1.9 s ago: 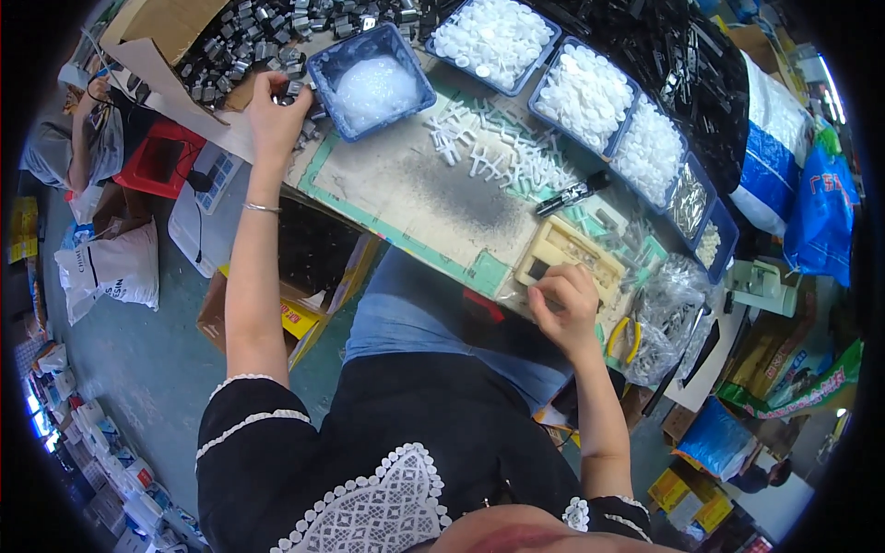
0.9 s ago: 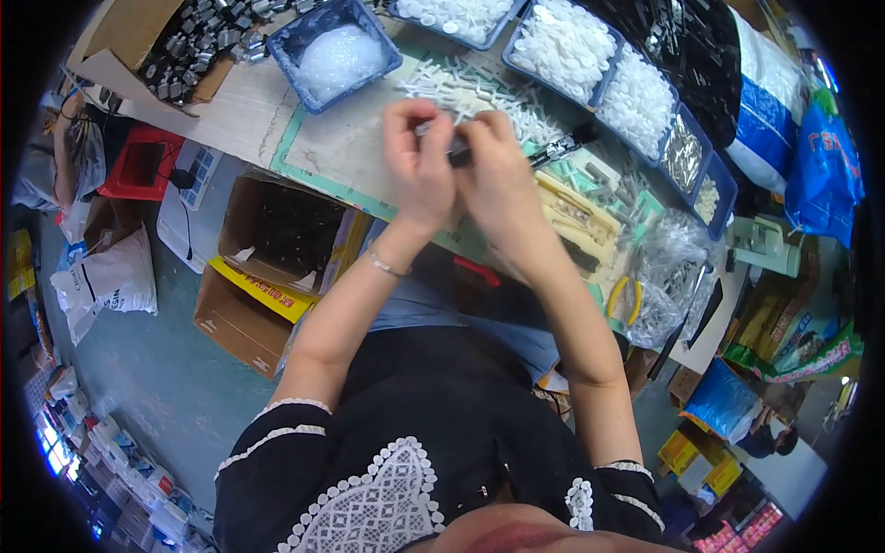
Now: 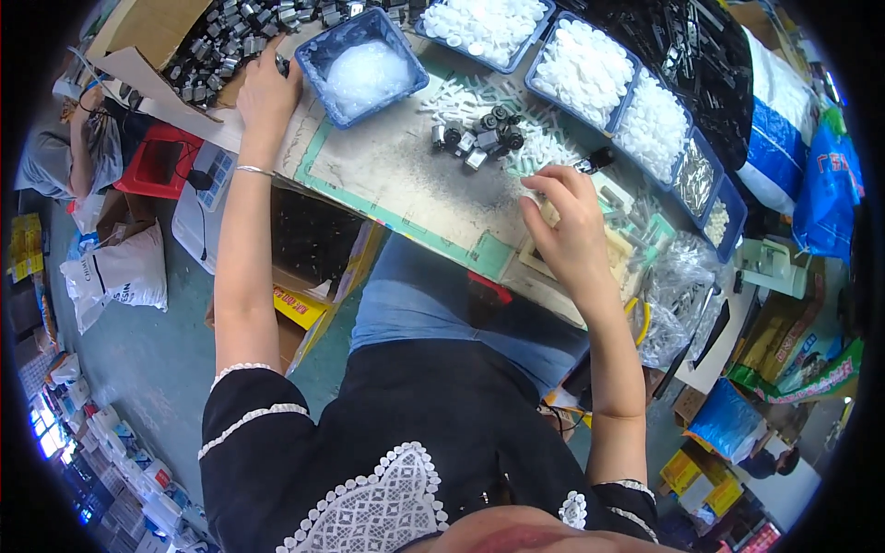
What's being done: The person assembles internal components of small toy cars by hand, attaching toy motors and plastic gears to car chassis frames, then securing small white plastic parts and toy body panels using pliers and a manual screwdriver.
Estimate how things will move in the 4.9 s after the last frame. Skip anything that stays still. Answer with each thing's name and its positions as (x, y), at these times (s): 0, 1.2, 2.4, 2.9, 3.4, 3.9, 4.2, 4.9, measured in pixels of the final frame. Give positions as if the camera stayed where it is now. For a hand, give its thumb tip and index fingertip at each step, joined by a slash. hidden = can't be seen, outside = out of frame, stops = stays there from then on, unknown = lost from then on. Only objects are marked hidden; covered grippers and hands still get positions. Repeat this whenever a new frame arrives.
small silver motor: (282, 65) (544, 250) stops
small white plastic gear: hidden hidden hidden hidden (658, 215) (621, 260) (600, 251) (547, 254)
thin metal axle pin: hidden hidden hidden (697, 180) (665, 220) (622, 244) (603, 247) (554, 259)
left hand: (298, 61)/(275, 43) (537, 119)/(531, 103) (608, 178)/(616, 163) (651, 142)/(642, 134) (638, 212)/(650, 213) (598, 249)/(618, 250) (576, 250)/(585, 245) (527, 279)/(548, 264)
right hand: (530, 201)/(531, 183) (536, 266)/(548, 262) (683, 178)/(690, 177) (694, 166)/(692, 169) (680, 210)/(685, 205) (624, 257)/(630, 252) (611, 259)/(617, 251) (564, 272)/(573, 262)

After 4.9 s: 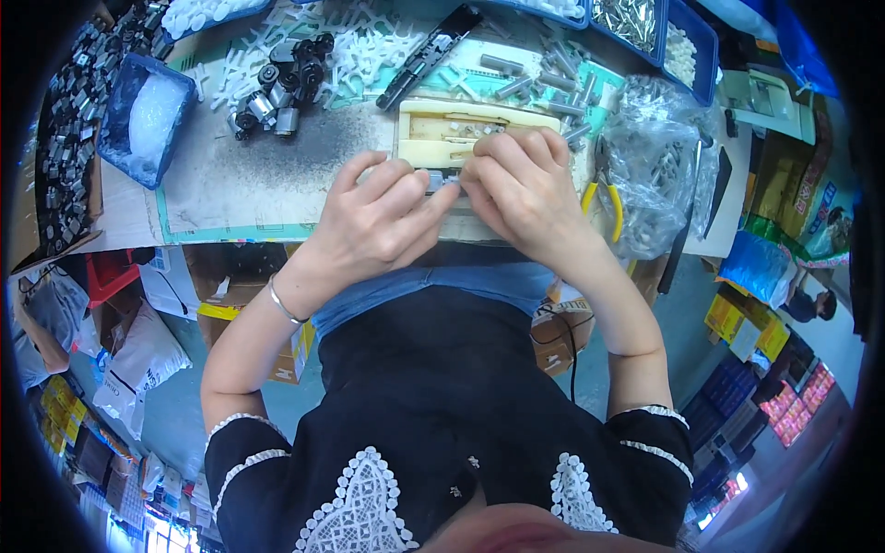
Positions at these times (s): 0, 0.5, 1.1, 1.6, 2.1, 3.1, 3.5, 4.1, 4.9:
small white plastic gear: hidden hidden outside (503, 94) (510, 152) (455, 180) (461, 187) stops
thin metal axle pin: hidden hidden (628, 4) (514, 99) (513, 149) (460, 183) hidden hidden hidden
left hand: (428, 216)/(443, 190) (434, 117)/(437, 101) outside (474, 80)/(480, 86) (489, 167)/(486, 141) (458, 235)/(467, 199) (314, 46)/(276, 27) (344, 46)/(300, 24) outside
right hand: (474, 188)/(476, 174) (620, 17)/(627, 15) (632, 9)/(628, 3) (522, 106)/(564, 119) (518, 153)/(542, 161) (482, 206)/(477, 192) (552, 137)/(556, 97) (621, 13)/(627, 16) (632, 7)/(633, 5)

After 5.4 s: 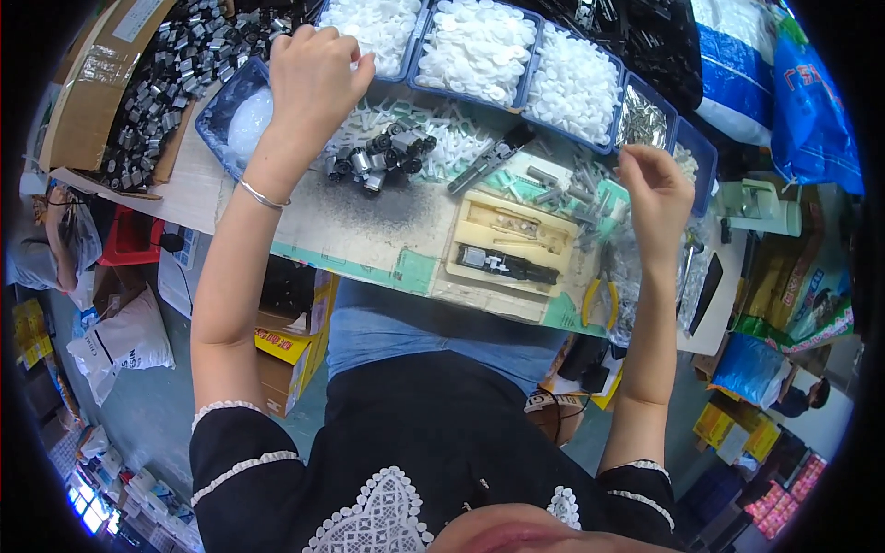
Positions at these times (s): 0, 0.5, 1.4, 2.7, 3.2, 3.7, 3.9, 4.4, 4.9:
small white plastic gear: (362, 59) (450, 108) (525, 230) (504, 267) (509, 265) stops
thin metal axle pin: (621, 148) (558, 191) (535, 233) (509, 268) hidden hidden hidden hidden hidden
white plastic shaft: hidden hidden hidden hidden hidden hidden hidden (436, 174) (431, 210)
left hand: (366, 56)/(351, 60) (435, 115)/(435, 107) (508, 227)/(510, 221) (482, 290)/(496, 269) (490, 302)/(504, 275) (455, 211)/(474, 190) (441, 158)/(434, 157) (432, 183)/(446, 162) (431, 213)/(429, 196)
right hand: (626, 155)/(624, 150) (566, 206)/(582, 200) (533, 246)/(551, 255) (520, 278)/(529, 270) (524, 281)/(525, 259) (540, 278)/(540, 257) (614, 227)/(620, 210) (611, 194)/(603, 177) (591, 191)/(594, 185)

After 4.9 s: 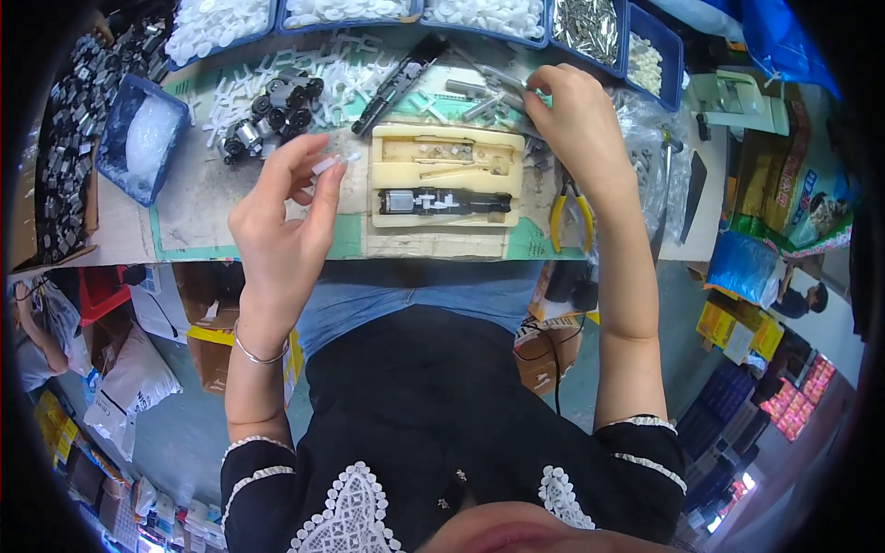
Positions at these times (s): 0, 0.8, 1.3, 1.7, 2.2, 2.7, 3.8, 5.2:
white plastic shaft: (332, 163) (161, 142) (222, 156) (362, 180) (438, 202) (476, 231) (453, 198) (460, 205)
gray cylindrical sleeve: (534, 91) (524, 80) (433, 110) (406, 181) (458, 206) (497, 234) (481, 199) (488, 206)
left hand: (333, 166)/(324, 147) (153, 151)/(154, 140) (197, 173)/(190, 158) (329, 188)/(323, 167) (410, 221)/(427, 197) (444, 243)/(465, 226) (425, 228)/(437, 200) outside
right hand: (534, 94)/(538, 87) (520, 94)/(517, 67) (461, 164)/(472, 116) (425, 222)/(430, 167) (450, 226)/(434, 179) (478, 251)/(466, 211) (498, 218)/(500, 198) (523, 175)/(522, 164)

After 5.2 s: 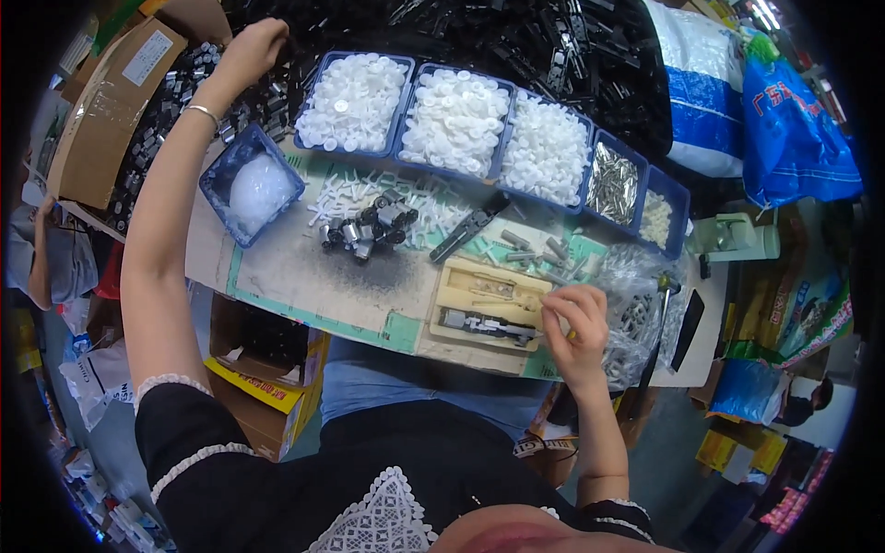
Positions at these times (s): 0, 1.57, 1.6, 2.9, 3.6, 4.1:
black plastic body cover: (282, 41) (500, 324) (498, 324) (499, 323) (474, 318) (474, 318)
small hammer with yellow tip: (660, 325) (669, 300) (668, 296) (563, 349) (502, 324) (494, 335)
left hand: (281, 39)/(282, 34) (470, 331)/(486, 314) (471, 332)/(487, 314) (481, 327)/(482, 317) (473, 368)/(474, 359) (474, 377)/(471, 374)
right hand: (546, 309)/(547, 301) (666, 288)/(675, 287) (665, 286)/(674, 287) (545, 345)/(547, 325) (494, 321)/(493, 312) (487, 333)/(487, 312)

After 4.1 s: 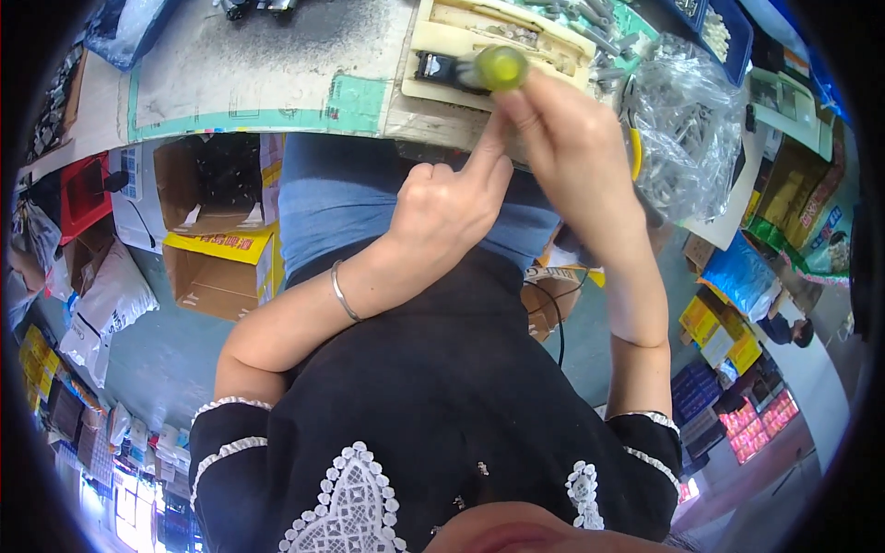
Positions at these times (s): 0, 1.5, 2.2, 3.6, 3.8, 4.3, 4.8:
black plastic chassis frame: (463, 80) (463, 80) (524, 93) (500, 83) (468, 119) hidden hidden
black plastic body cover: (463, 73) (463, 73) (527, 87) (506, 77) (474, 112) hidden hidden
small hammer with yellow tip: (523, 91) (632, 139) (716, 169) stops
yellow-handled pliers: (635, 145) (635, 145) (635, 145) (569, 149) (560, 165) (645, 109) (645, 109)
left hand: (475, 180)/(471, 176) (474, 156)/(471, 163) (504, 105)/(522, 66) (498, 87)/(526, 48) (489, 123)/(513, 88) (278, 187)/(282, 178) (315, 147)/(316, 110)
right hand: (502, 100)/(501, 69) (621, 138)/(615, 140) (642, 145)/(651, 147) (540, 184)/(550, 181) (530, 187)/(550, 192) (615, 137)/(639, 134) outside

